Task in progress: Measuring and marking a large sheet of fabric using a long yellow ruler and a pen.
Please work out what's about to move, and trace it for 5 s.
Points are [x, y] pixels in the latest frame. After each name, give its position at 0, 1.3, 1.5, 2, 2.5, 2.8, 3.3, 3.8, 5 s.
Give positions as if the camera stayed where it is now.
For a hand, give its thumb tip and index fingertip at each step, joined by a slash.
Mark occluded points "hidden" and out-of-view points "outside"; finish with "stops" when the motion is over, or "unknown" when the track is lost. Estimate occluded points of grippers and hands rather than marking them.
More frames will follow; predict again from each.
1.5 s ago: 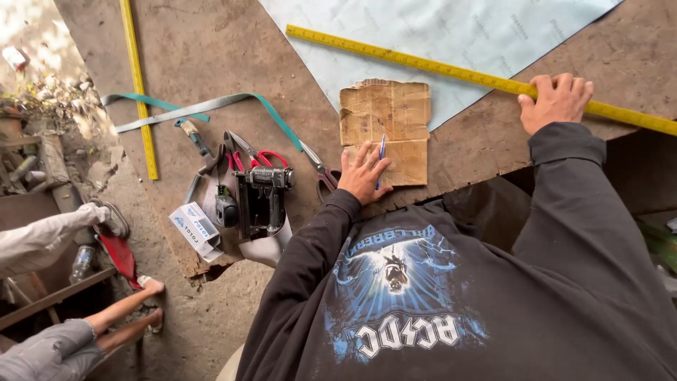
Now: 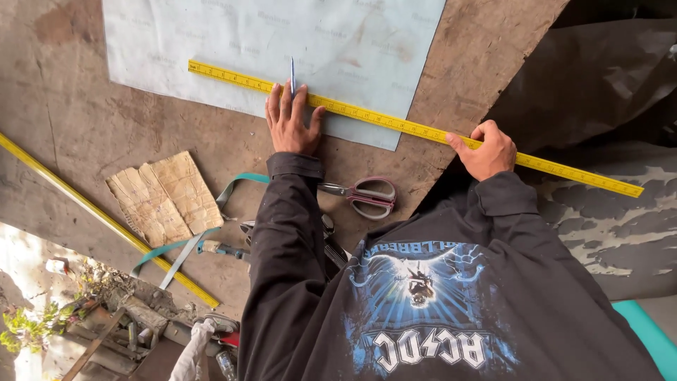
long yellow ruler: [413, 128] [414, 136] [411, 134] [414, 136] [413, 133] [409, 134] [374, 123] [356, 117] [353, 116]
blue pen: [293, 77] [278, 80] [267, 80] [268, 79] [260, 82] [264, 85] [250, 91] [261, 85] [261, 86]
left hand: [324, 107]/[305, 87] [299, 100]/[296, 95] [294, 99]/[287, 89] [294, 99]/[287, 91] [304, 97]/[279, 89] [316, 102]/[279, 86] [288, 97]/[267, 88] [308, 99]/[278, 89] [303, 98]/[275, 89]
right hand: [449, 138]/[479, 138] [447, 138]/[468, 160] [447, 139]/[469, 159] [447, 141]/[470, 161] [445, 140]/[481, 155] [449, 146]/[479, 157] [451, 145]/[471, 155] [450, 143]/[469, 148] [448, 139]/[478, 155]

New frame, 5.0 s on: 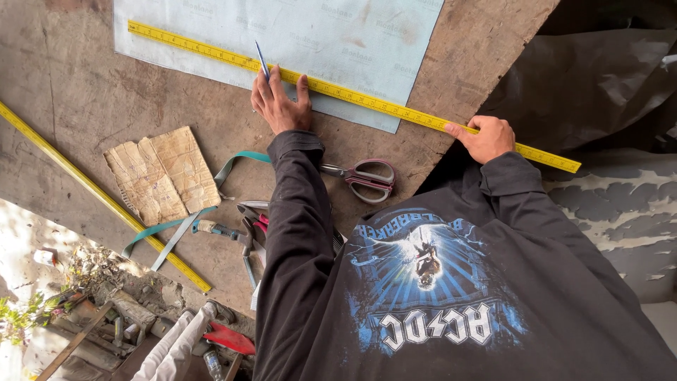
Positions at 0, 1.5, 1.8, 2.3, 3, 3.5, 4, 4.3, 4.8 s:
long yellow ruler: [352, 96] [361, 98] [361, 99] [365, 107] [360, 105] [360, 104] [367, 78] [385, 45] [457, 36]
blue pen: [262, 61] [243, 78] [134, 91] [71, 35] [73, 26] [54, 29] [200, 107] [235, 82] [209, 88]
large pale blue fabric sheet: [286, 40] [286, 40] [286, 40] [286, 40] [286, 40] [286, 40] [286, 40] [286, 40] outside
left hand: [304, 77]/[276, 66] [263, 77]/[250, 68] [128, 78]/[120, 69] [49, 25]/[82, 29] [57, 12]/[87, 31] [37, 18]/[63, 23] [208, 100]/[208, 111] [251, 81]/[221, 101] [226, 65]/[215, 75]
right hand: [445, 123]/[475, 141] [445, 127]/[475, 142] [445, 128]/[473, 145] [443, 133]/[463, 156] [442, 132]/[462, 155] [442, 132]/[463, 154] [461, 123]/[477, 137] [507, 115]/[517, 129] [558, 121]/[562, 136]

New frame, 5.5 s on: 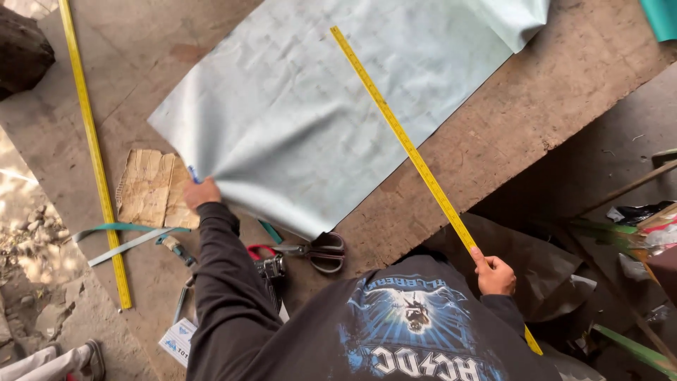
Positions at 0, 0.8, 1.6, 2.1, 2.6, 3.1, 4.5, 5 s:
long yellow ruler: [434, 186] [411, 126] [437, 144] [396, 147] [389, 144] [390, 144] [393, 148] [394, 149]
blue pen: [194, 176] [403, 197] [424, 122] [387, 122] [377, 118] [372, 110] stops
left hand: [209, 180]/[198, 180] [408, 201]/[402, 193] [430, 125]/[424, 112] [401, 124]/[384, 111] [388, 115]/[373, 108] [380, 106]/[367, 101] stops
right hand: [472, 248]/[476, 264] [479, 214]/[484, 220] [492, 194]/[495, 203] [460, 207]/[467, 219] [458, 206]/[466, 220] [458, 203]/[468, 217] [456, 203]/[470, 223] [456, 204]/[469, 223]

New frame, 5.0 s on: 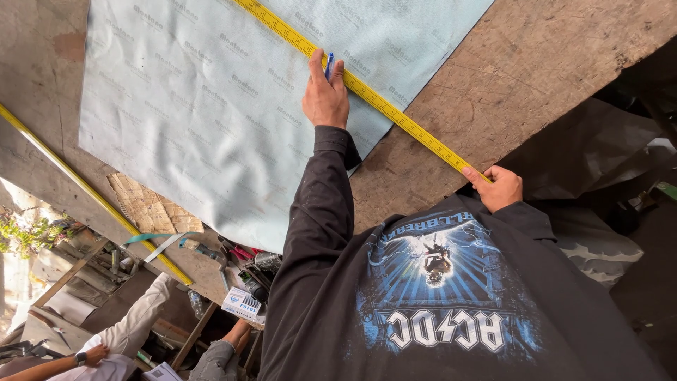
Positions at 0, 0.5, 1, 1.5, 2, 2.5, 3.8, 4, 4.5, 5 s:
long yellow ruler: [379, 103] [377, 101] [376, 101] [375, 102] [375, 102] [368, 97] [264, 27] stops
blue pen: [329, 67] [329, 67] [329, 67] [328, 67] [327, 67] [326, 66] outside outside outside outside
left hand: [340, 62]/[321, 53] [341, 63]/[321, 53] [340, 64]/[322, 55] [339, 64]/[323, 57] [339, 64]/[322, 58] [339, 62]/[322, 56] outside outside outside outside
right hand: [465, 168]/[481, 189] [465, 168]/[481, 189] [464, 169]/[480, 190] [464, 169]/[480, 189] [464, 170]/[478, 189] [482, 156]/[502, 163] [346, 49]/[356, 27] stops

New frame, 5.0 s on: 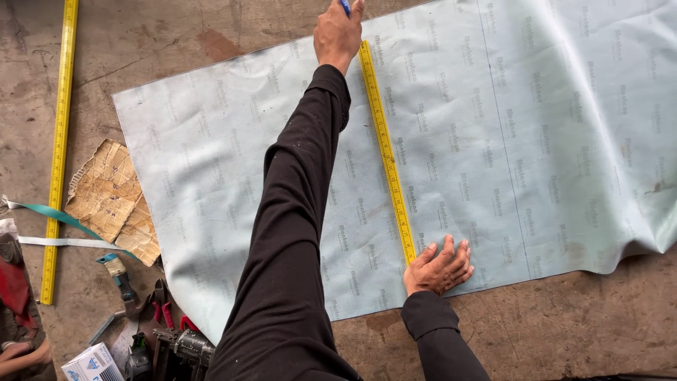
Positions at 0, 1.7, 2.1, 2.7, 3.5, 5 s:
long yellow ruler: [394, 185] hidden [394, 162] [421, 201] [427, 216] [338, 219]
blue pen: [347, 10] [191, 284] [166, 285] [105, 303] [278, 332] [371, 330]
large pale blue fabric sheet: [407, 159] [318, 198] [288, 229] [333, 200] [330, 210] [335, 247]
left hand: outside/[348, 15] [202, 293]/[198, 292] [174, 292]/[176, 292] [117, 308]/[112, 308] [284, 333]/[282, 321] [382, 334]/[368, 318]

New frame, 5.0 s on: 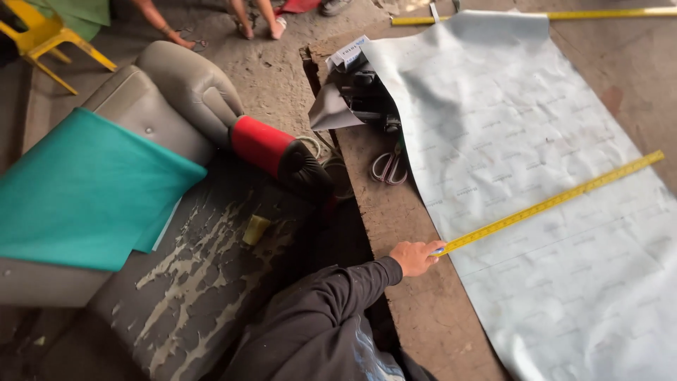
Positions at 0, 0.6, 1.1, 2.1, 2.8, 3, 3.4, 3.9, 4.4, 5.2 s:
long yellow ruler: [550, 203] [558, 207] [534, 213] [501, 249] [491, 273] [488, 276] [490, 278] [490, 279] [490, 278] [502, 271]
blue pen: [437, 251] [443, 254] [431, 261] [405, 292] [408, 303] [407, 305] [409, 305] [409, 306] [408, 305] [429, 246]
large pale blue fabric sheet: [540, 201] [574, 258] [595, 294] [559, 315] [541, 316] stops
left hand: [439, 260]/[447, 246] [443, 268]/[451, 248] [429, 276]/[439, 257] [405, 301]/[411, 282] [410, 311]/[416, 292] [410, 311]/[415, 292] [410, 312]/[416, 294] [410, 312]/[416, 294] [409, 312]/[416, 293] [440, 242]/[440, 248]

